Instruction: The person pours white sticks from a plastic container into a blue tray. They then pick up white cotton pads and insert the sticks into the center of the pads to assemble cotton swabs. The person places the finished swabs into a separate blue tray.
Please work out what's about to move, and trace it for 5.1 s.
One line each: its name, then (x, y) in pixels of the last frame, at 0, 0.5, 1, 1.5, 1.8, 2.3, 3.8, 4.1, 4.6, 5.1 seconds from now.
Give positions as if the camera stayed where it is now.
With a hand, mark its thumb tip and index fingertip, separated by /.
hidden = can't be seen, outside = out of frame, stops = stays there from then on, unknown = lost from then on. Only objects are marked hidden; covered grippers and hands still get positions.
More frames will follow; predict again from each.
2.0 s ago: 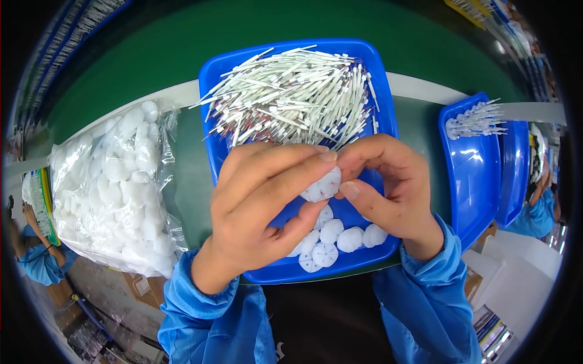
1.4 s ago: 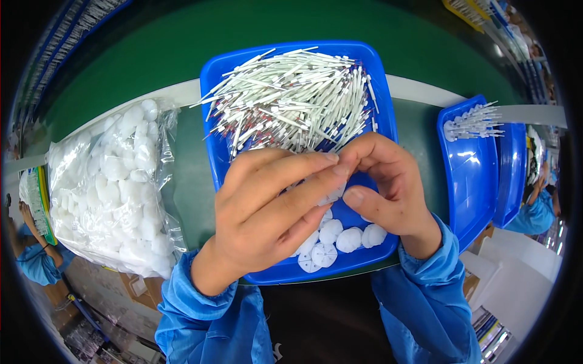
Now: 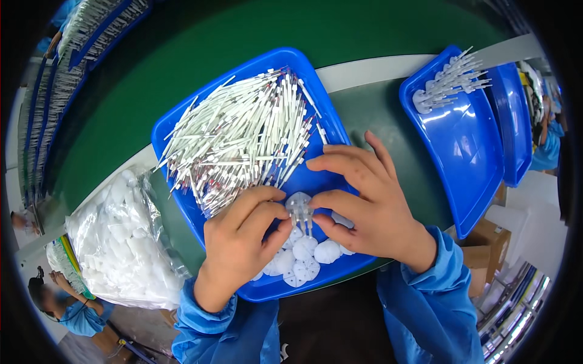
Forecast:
white round pad with sticks: (299, 207) (302, 221) (448, 149) (462, 103) (463, 92) stops
white round perforated pad: hidden hidden hidden hidden hidden hidden (236, 167) (241, 182) (233, 175) (231, 177)
thin white stick: hidden hidden hidden hidden hidden hidden (317, 164) (276, 167) (278, 183) (277, 180)
left hand: (281, 220)/(283, 211) (286, 226)/(288, 213) (282, 220)/(285, 210) (280, 214)/(286, 207) (269, 205)/(271, 188) (308, 200)/(315, 181) (247, 186)/(216, 149) (245, 190)/(227, 165) (231, 197)/(212, 147) (238, 188)/(220, 161)
right hand: (328, 215)/(326, 208) (319, 220)/(320, 210) (450, 152)/(451, 145) (456, 109)/(461, 119) (461, 110)/(460, 107) (337, 192)/(338, 190) (308, 169)/(314, 159) (289, 172)/(291, 147) (276, 190)/(266, 175) (277, 188)/(267, 173)

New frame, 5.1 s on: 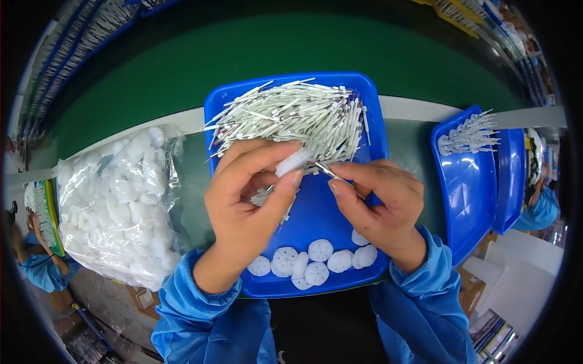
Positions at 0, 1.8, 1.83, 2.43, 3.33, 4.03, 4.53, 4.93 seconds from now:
white round perforated pad: (294, 163) (285, 167) (280, 163) (295, 163) (314, 181) (325, 185) (305, 196) (267, 161)
thin white stick: (335, 177) (323, 178) (332, 182) (327, 174) (346, 181) hidden hidden (289, 201)
left hand: (295, 176)/(291, 144) (290, 174)/(283, 145) (287, 172)/(280, 143) (292, 172)/(299, 144) (320, 207)/(307, 154) (308, 197)/(327, 165) (304, 209)/(311, 171) (258, 167)/(262, 136)
right hand: (329, 185)/(331, 168) (326, 184)/(328, 174) (327, 185)/(329, 174) (325, 185)/(328, 170) (329, 182)/(332, 166) (335, 186)/(338, 162) (344, 186)/(344, 169) (337, 174)/(324, 167)

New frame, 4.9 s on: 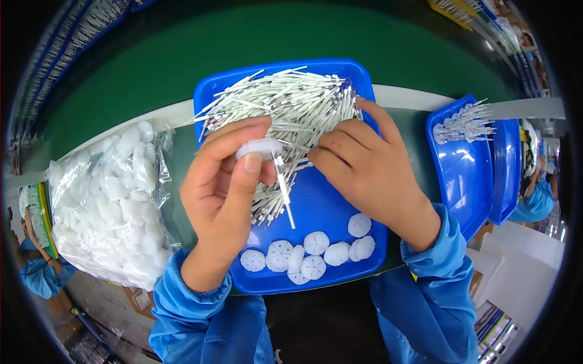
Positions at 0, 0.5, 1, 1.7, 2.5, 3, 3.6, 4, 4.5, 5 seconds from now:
white round perforated pad: (260, 149) (261, 147) (292, 162) (295, 160) (295, 164) (313, 176) (321, 177) (305, 171) (278, 155) (282, 157)
thin white stick: (284, 191) (291, 187) (314, 199) (322, 187) hidden hidden hidden hidden (290, 194) (299, 202)
thin white stick: hidden (315, 169) (336, 173) (314, 162) (313, 157) hidden hidden hidden (302, 191) (311, 194)
thin white stick: hidden hidden hidden hidden hidden hidden hidden hidden (373, 181) (321, 171)
left hand: (250, 156)/(254, 123) (270, 157)/(265, 119) (292, 172)/(295, 137) (283, 170)/(297, 141) (300, 184)/(297, 145) (301, 192)/(313, 157) (305, 194)/(318, 164) (301, 186)/(309, 153) (280, 165)/(281, 129) (284, 168)/(286, 138)
right hand: (332, 164)/(319, 156) (332, 170)/(325, 160) (328, 176)/(326, 162) (315, 177)/(319, 166) (313, 170)/(318, 161) (329, 181)/(324, 151) (336, 181)/(332, 161) (332, 187)/(334, 169) (344, 194)/(350, 177) (319, 178)/(322, 162)

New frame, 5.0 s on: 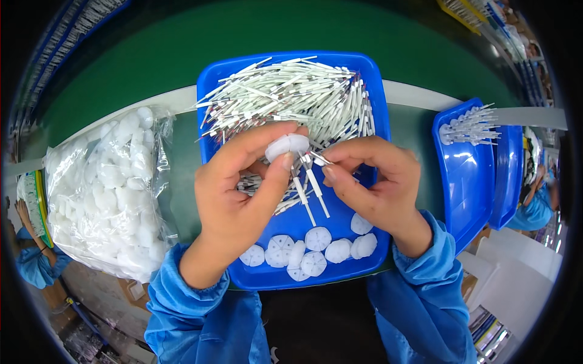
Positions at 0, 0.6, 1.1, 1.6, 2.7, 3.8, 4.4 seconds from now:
white round perforated pad: (287, 147) (298, 154) (300, 161) (314, 178) (287, 148) (288, 144) (302, 153)
thin white stick: (326, 164) (336, 167) (315, 152) hidden (323, 183) (324, 170) (331, 181)
thin white stick: hidden hidden hidden hidden (356, 166) (334, 154) (324, 154)
left hand: (288, 160)/(292, 128) (286, 166)/(303, 132) (294, 185)/(300, 144) (307, 190)/(315, 149) (286, 162)/(298, 120) (284, 160)/(288, 127) (297, 166)/(308, 137)
right hand: (324, 171)/(327, 155) (316, 167)/(326, 158) (316, 165)/(321, 153) (332, 180)/(330, 146) (359, 179)/(356, 160) (335, 168)/(333, 151) (325, 165)/(329, 155)

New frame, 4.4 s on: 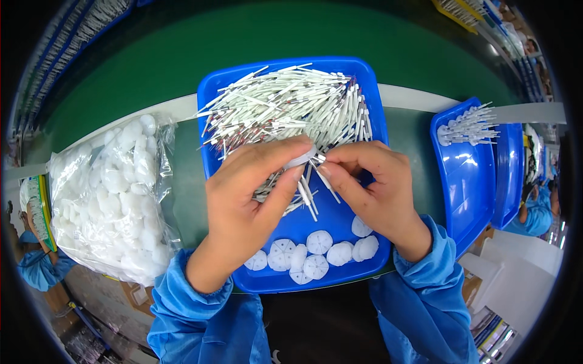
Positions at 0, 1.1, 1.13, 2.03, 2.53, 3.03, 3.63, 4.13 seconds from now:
white round perforated pad: (300, 157) (312, 180) (312, 179) (323, 188) (267, 154) (266, 144) (285, 146) (285, 146)
left hand: (295, 170)/(305, 142) (309, 195)/(321, 157) (308, 194)/(322, 157) (311, 200)/(327, 167) (262, 162)/(278, 129) (259, 166)/(266, 110) (277, 165)/(282, 133) (279, 166)/(283, 132)
right hand: (323, 169)/(326, 159) (327, 188)/(328, 153) (326, 187)/(328, 154) (333, 179)/(336, 163) (321, 216)/(311, 206) (334, 178)/(332, 174) (327, 168)/(328, 153) (325, 171)/(326, 155)

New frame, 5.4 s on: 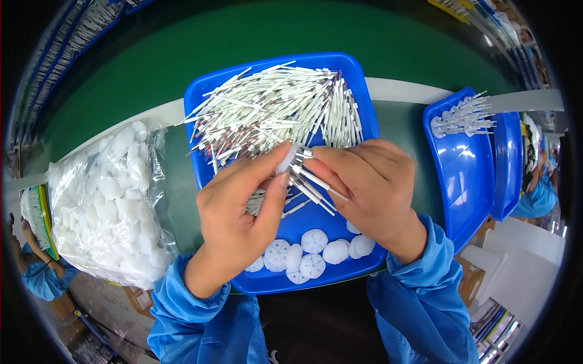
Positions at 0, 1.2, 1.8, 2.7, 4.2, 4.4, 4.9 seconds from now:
white round perforated pad: (288, 158) (300, 175) (344, 199) (324, 222) (466, 135) stops
white round perforated pad: hidden hidden hidden hidden (270, 175) (276, 151) (267, 156)
thin white stick: hidden hidden hidden hidden (322, 155) (327, 163) (319, 174)
left hand: (282, 177)/(286, 146) (296, 194)/(309, 147) (287, 207)/(303, 152) (290, 218)/(302, 206) (264, 168)/(278, 132) (273, 162)/(274, 121) (268, 169)/(261, 130)
right hand: (311, 166)/(321, 158) (318, 175)/(318, 157) (352, 208)/(357, 194) (336, 219)/(339, 214) (328, 160)/(327, 149) (332, 166)/(329, 150) (312, 180)/(306, 164)

